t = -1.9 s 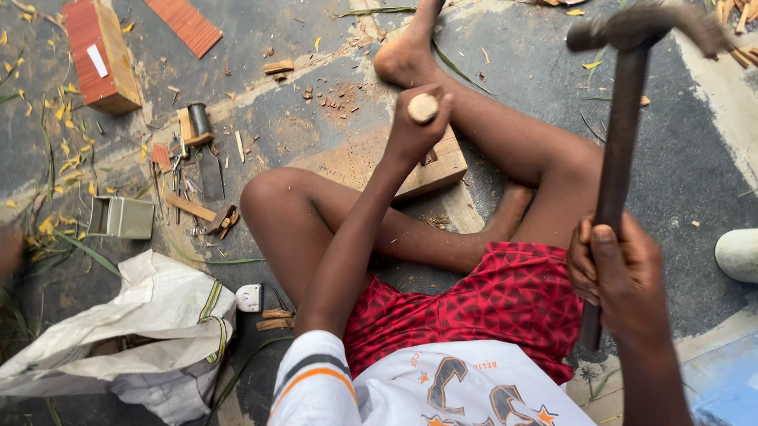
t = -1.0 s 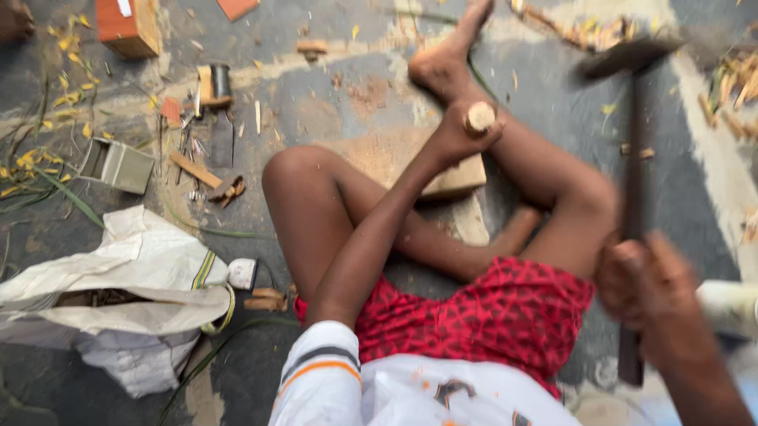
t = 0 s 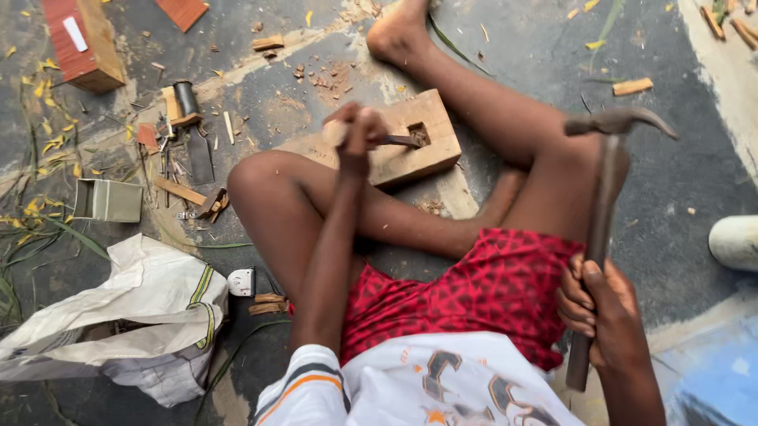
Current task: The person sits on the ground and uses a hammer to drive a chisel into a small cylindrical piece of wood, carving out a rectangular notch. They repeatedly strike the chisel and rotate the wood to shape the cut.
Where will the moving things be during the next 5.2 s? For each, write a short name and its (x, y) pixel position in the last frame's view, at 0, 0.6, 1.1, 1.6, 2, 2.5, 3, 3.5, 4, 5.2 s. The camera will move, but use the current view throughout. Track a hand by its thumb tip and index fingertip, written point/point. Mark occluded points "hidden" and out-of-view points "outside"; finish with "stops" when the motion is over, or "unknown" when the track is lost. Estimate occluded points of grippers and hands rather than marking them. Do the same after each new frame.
metal claw hammer: (603, 207) (590, 211) (549, 169) (471, 154) (675, 192) (601, 107) (645, 205) (651, 228) (624, 224) (557, 211)
wooden-handled chisel: (367, 136) (401, 111) (399, 110) (419, 112) (417, 102) (426, 100) (420, 106) (389, 112) (393, 109) (401, 104)
left hand: (366, 114)/(364, 134) (431, 84)/(411, 108) (424, 84)/(410, 108) (451, 90)/(438, 94) (441, 93)/(432, 90) (454, 88)/(447, 90) (446, 88)/(435, 95) (373, 89)/(377, 78) (417, 73)/(407, 98) (423, 72)/(419, 74)
right hand: (588, 266)/(575, 278) (577, 257)/(568, 270) (545, 242)/(535, 258) (496, 216)/(497, 226) (522, 202)/(528, 216) (579, 172)/(570, 190) (619, 282)/(605, 299) (636, 282)/(619, 294) (609, 273)/(596, 286) (553, 256)/(544, 269)

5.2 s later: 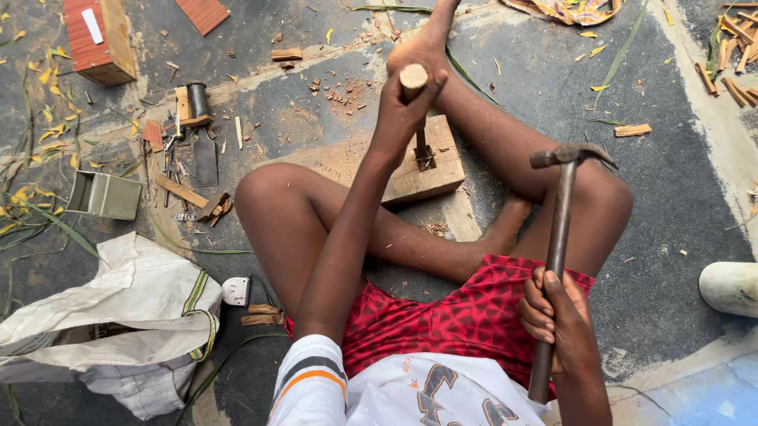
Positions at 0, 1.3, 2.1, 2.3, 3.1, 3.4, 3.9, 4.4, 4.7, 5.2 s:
metal claw hammer: (559, 231) (565, 106) (537, 72) (504, 55) outside outside outside outside (555, 3) (463, 7)
wooden-handled chisel: (417, 109) (406, 91) (424, 94) (420, 91) (418, 87) (425, 102) (425, 79) (422, 84) (421, 85) (425, 95)
left hand: (444, 81)/(438, 81) (424, 43)/(417, 55) (457, 64)/(444, 83) (450, 59)/(435, 79) (441, 55)/(433, 66) (449, 71)/(441, 77) (445, 51)/(437, 61) (444, 53)/(435, 68) (444, 56)/(435, 70) (451, 65)/(441, 76)
right hand: (551, 273)/(541, 285) (560, 180)/(543, 190) (545, 132)/(546, 134) (539, 101)/(540, 109) (412, 61)/(425, 68) (386, 43)/(400, 52) (380, 48)/(394, 56) (376, 46)/(392, 54) stops

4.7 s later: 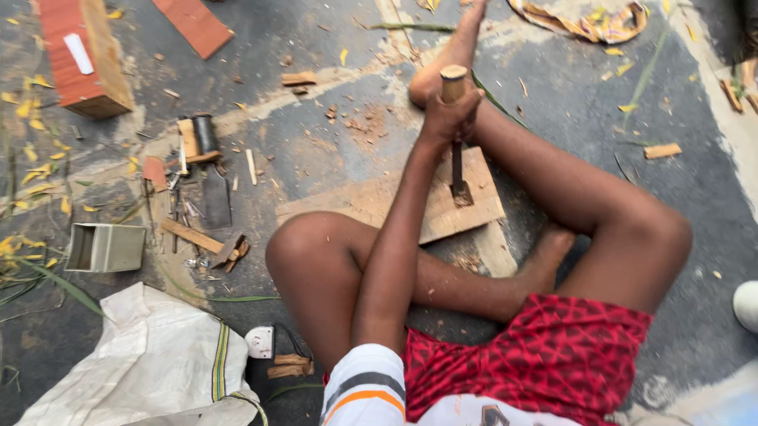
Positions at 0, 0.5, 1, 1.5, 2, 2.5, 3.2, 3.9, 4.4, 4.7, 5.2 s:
metal claw hammer: (638, 59) (522, 52) (604, 46) (707, 39) (544, 54) (549, 56) (557, 59) (511, 219) (508, 211) stops
wooden-handled chisel: (455, 124) (457, 133) (462, 131) (459, 113) (469, 134) (470, 136) (457, 131) (465, 154) (486, 170) (477, 207) (509, 272)
wooden block with a rectangular notch: (385, 204) (385, 204) (385, 204) (385, 204) (385, 204) (385, 204) (385, 204) (385, 204) (385, 204) (394, 205) (404, 204)
left hand: (484, 94)/(472, 108) (489, 102)/(476, 114) (492, 102)/(481, 112) (486, 91)/(479, 94) (502, 113)/(488, 120) (496, 111)/(483, 114) (489, 107)/(474, 115) (495, 112)/(480, 129) (519, 140)/(493, 161) (513, 192)/(490, 210) (539, 284)/(519, 290)
right hand: (411, 90)/(428, 99) (409, 89)/(428, 99) (408, 88)/(428, 98) (412, 89)/(433, 101) (408, 85)/(429, 97) (412, 92)/(434, 106) (571, 82)/(602, 108) (488, 249)/(497, 249) (488, 239)/(496, 243) (487, 234)/(493, 236) (489, 237)/(496, 235)

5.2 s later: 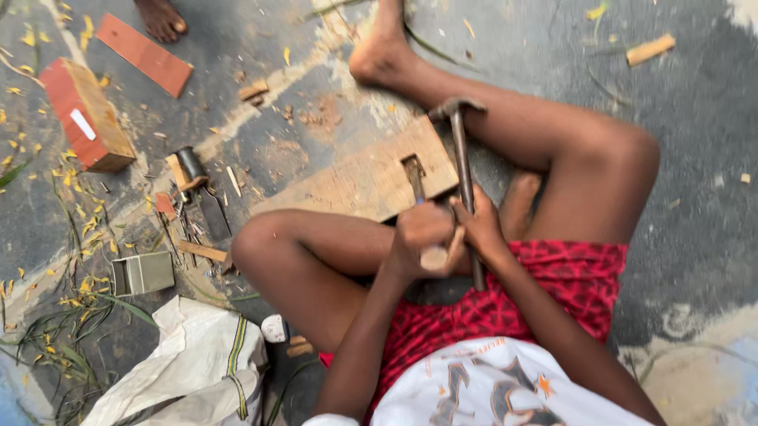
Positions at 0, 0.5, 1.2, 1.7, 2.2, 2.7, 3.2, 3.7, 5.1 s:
metal claw hammer: (464, 166) (466, 167) (528, 130) (452, 233) (701, 326) (577, 271) (472, 224) (519, 229) (492, 238)
wooden-handled chisel: (426, 227) (366, 167) (387, 162) (399, 156) (390, 164) (394, 143) (404, 155) (403, 117) (405, 225)
wooden block with a rectangular notch: (365, 183) (366, 179) (341, 196) stops
left hand: (460, 232)/(439, 243) (384, 135)/(366, 169) (421, 133)/(396, 155) (430, 155)/(425, 150) (425, 158)/(407, 167) (424, 142)/(413, 138) (435, 149)/(427, 135) (421, 62)/(414, 84) (438, 215)/(419, 228)
right hand: (451, 196)/(458, 192) (452, 198)/(462, 197) (510, 225)/(513, 209) (480, 303)/(480, 314) (603, 276)/(591, 307) (488, 298)/(497, 320) (505, 322)/(508, 342) (510, 258)/(506, 270) (485, 270)/(491, 278)

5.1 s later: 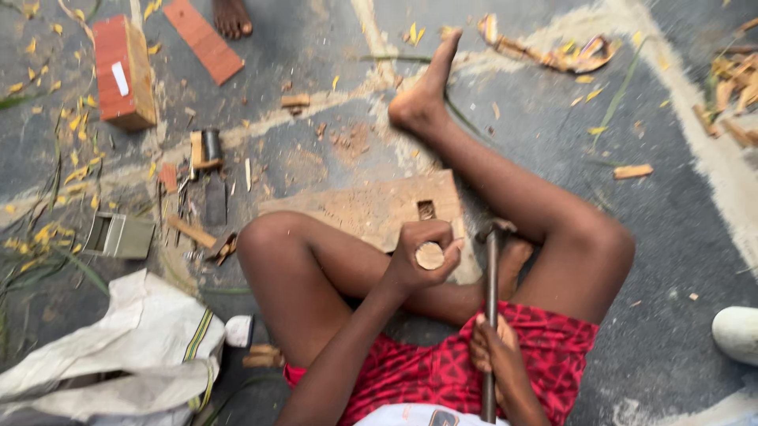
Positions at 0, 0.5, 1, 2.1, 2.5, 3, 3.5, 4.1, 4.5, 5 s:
metal claw hammer: (491, 290) (494, 288) (491, 289) (495, 288) (497, 284) (643, 230) (708, 412) (550, 307) (481, 260) (686, 230)
wooden-handled chisel: (429, 246) (454, 150) (444, 273) (416, 172) (421, 176) (460, 183) (465, 178) (451, 180) (470, 192) (450, 181)
left hand: (460, 244)/(440, 252) (492, 115)/(472, 121) (477, 320)/(470, 318) (435, 151)/(421, 157) (443, 155)/(430, 159) (499, 198)/(476, 196) (498, 194)/(477, 188) (478, 190)/(468, 185) (493, 199)/(482, 192) (486, 185)/(491, 158)
right hand: (479, 319)/(484, 328) (480, 321)/(483, 325) (479, 319)/(482, 325) (482, 316)/(485, 321) (485, 314)/(491, 321) (605, 329)/(585, 318) (563, 296)/(548, 308) (581, 309)/(568, 318) (496, 302)/(491, 320) (651, 324)/(621, 332)

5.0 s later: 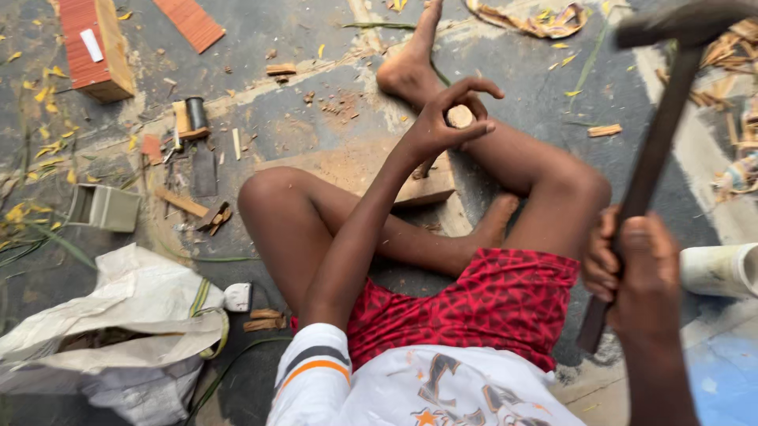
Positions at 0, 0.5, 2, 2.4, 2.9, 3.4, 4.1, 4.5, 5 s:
metal claw hammer: (659, 136) (615, 200) (580, 232) (593, 236) (586, 231) stops
wooden-handled chisel: (448, 131) (412, 146) (483, 147) (362, 124) (402, 124) (389, 128) (385, 130) (393, 131) (398, 135)
left hand: (481, 132)/(484, 107) (442, 129)/(433, 143) (522, 141)/(507, 135) (377, 88)/(365, 111) (420, 111)/(411, 93) (403, 109)/(387, 97) (399, 110)/(378, 102) (412, 113)/(391, 105) (417, 118)/(396, 111)
right hand: (635, 220)/(610, 236) (593, 243)/(583, 252) (551, 255)/(550, 260) (562, 257)/(563, 265) (554, 258)/(555, 266) (552, 257)/(552, 265) stops

